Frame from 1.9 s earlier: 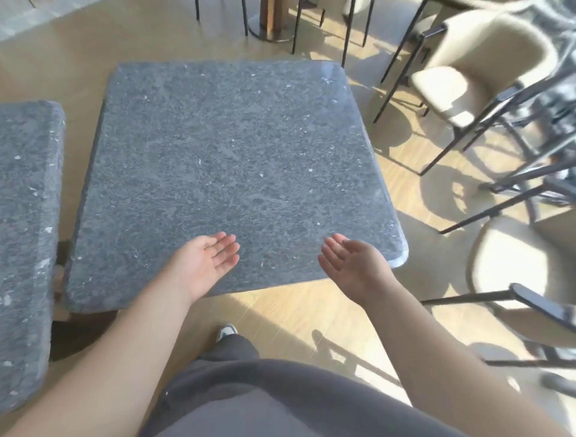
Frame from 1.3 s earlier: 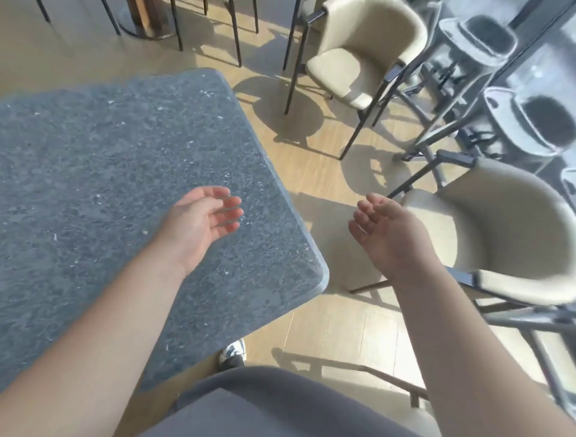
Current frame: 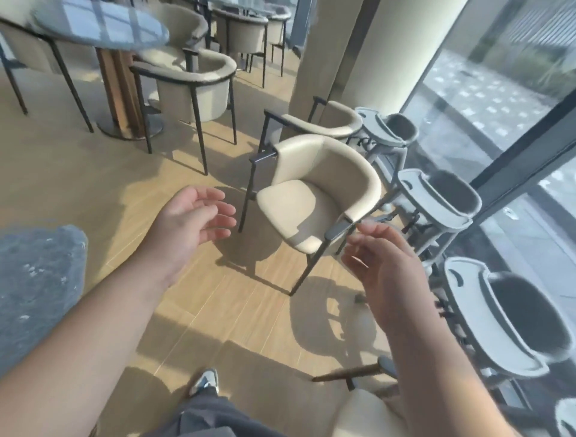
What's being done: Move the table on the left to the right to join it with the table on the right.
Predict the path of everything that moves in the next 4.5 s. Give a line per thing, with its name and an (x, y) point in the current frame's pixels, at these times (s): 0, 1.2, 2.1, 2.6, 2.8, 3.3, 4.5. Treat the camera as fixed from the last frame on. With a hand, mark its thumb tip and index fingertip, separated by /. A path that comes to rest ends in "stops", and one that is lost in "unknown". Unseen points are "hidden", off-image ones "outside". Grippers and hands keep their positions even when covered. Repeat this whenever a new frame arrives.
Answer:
square gray speckled stone table: (32, 284) (32, 284) (32, 284) (32, 284) (32, 284) (32, 284) outside
left hand: (211, 211)/(222, 201) outside outside outside outside outside outside
right hand: (358, 246)/(357, 231) outside outside outside outside outside outside

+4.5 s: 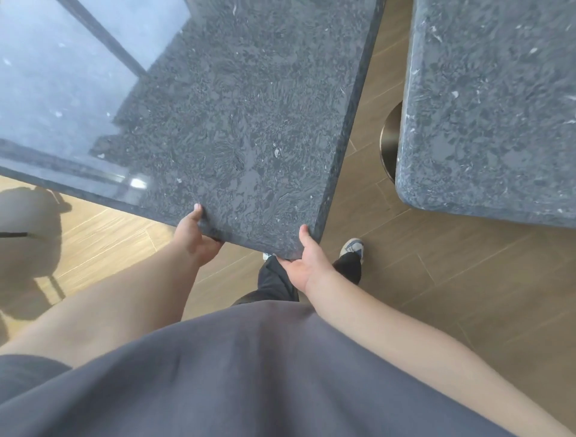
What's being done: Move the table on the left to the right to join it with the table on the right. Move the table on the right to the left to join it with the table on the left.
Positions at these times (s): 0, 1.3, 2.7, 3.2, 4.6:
square gray speckled stone table: (189, 99) (207, 87) outside stops
left hand: (205, 204)/(215, 210) (279, 195)/(290, 205) outside outside outside
right hand: (299, 221)/(291, 233) (364, 195)/(355, 207) outside outside outside

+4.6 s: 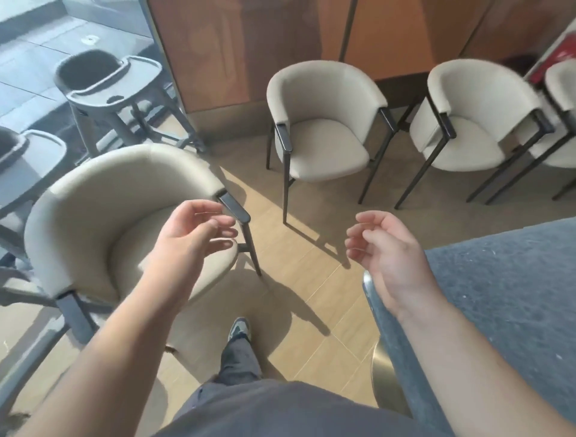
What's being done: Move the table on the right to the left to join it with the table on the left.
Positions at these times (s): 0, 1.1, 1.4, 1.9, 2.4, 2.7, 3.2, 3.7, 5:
square gray speckled stone table: (508, 311) (508, 311) (508, 311) (508, 311) (508, 311) (508, 311) (508, 311) (552, 341) outside
left hand: (218, 225)/(222, 211) (447, 70)/(457, 70) (509, 61)/(518, 61) outside outside outside outside outside outside
right hand: (365, 236)/(355, 221) (514, 111)/(518, 98) (557, 113)/(564, 100) outside outside outside (571, 200)/(575, 204) (558, 238)/(549, 243) (551, 237)/(541, 241)

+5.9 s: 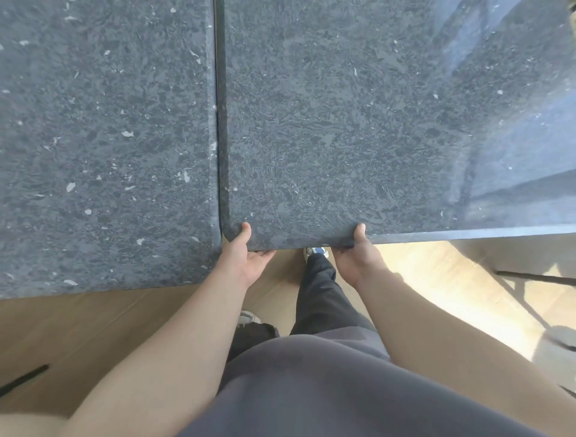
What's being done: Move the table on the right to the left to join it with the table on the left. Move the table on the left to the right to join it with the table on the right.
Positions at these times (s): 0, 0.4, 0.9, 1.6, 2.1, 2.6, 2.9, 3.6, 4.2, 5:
square gray speckled stone table: (396, 108) (404, 92) (405, 86) (400, 89) (404, 95) (406, 100) (402, 99) (400, 100) (397, 101) (401, 113)
left hand: (252, 222)/(257, 227) (250, 222)/(261, 229) (250, 221)/(261, 229) (258, 220)/(263, 224) (261, 230)/(265, 231) (260, 252)/(266, 250) (260, 252)/(263, 252) (277, 249)/(285, 253) (274, 258)/(282, 260) (241, 298)/(255, 286)
right hand: (355, 223)/(340, 228) (354, 225)/(347, 236) (354, 229)/(342, 239) (362, 217)/(353, 218) (362, 225)/(356, 227) (363, 245)/(354, 247) (365, 246)/(355, 246) (390, 242)/(373, 245) (390, 253)/(373, 253) (402, 296)/(393, 275)

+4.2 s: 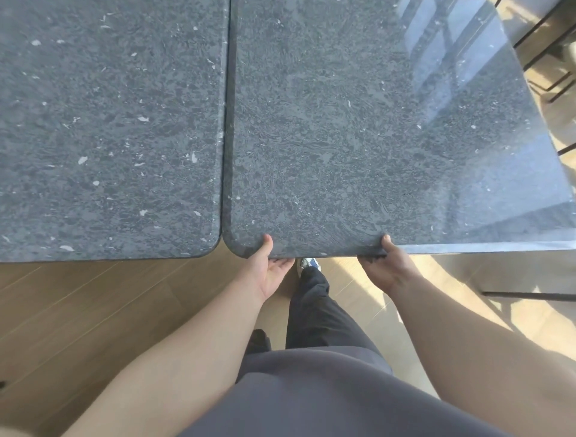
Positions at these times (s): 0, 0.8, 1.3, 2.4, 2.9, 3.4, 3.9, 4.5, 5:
square gray speckled stone table: (383, 113) (389, 125) stops
left hand: (272, 234)/(278, 240) (240, 258)/(254, 250) (399, 213)/(409, 205) outside outside outside outside outside outside
right hand: (380, 234)/(364, 235) (392, 257)/(384, 243) outside/(572, 265) outside outside outside outside outside outside

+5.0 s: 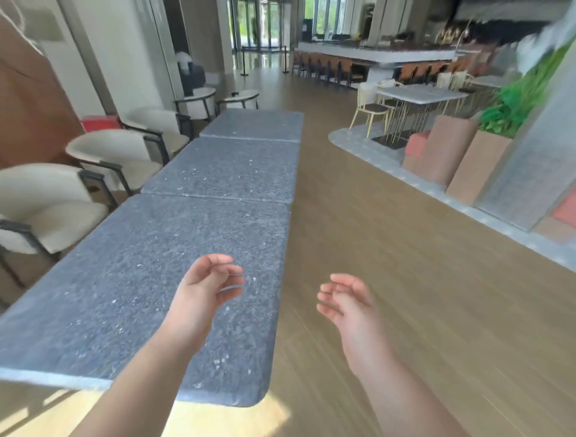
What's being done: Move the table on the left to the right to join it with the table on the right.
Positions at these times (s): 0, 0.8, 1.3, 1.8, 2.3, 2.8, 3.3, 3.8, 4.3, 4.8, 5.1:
square gray speckled stone table: (153, 275) (153, 275) (153, 275) (153, 275) (153, 275) (153, 275) (153, 275) (195, 292) (190, 298) (199, 297) (193, 290)
left hand: (226, 268)/(231, 261) (266, 252)/(271, 245) (280, 195)/(285, 189) (297, 176)/(303, 169) (298, 182)/(299, 176) (294, 212)/(291, 214) (282, 220)/(290, 231) (276, 219)/(279, 223) (277, 223)/(279, 228) (277, 225)/(279, 230) (280, 222)/(281, 225)
right hand: (335, 293)/(330, 280) (372, 281)/(364, 266) (352, 205)/(344, 195) (347, 181)/(341, 174) (328, 172)/(322, 168) (301, 199)/(296, 198) (283, 209)/(284, 216) stops

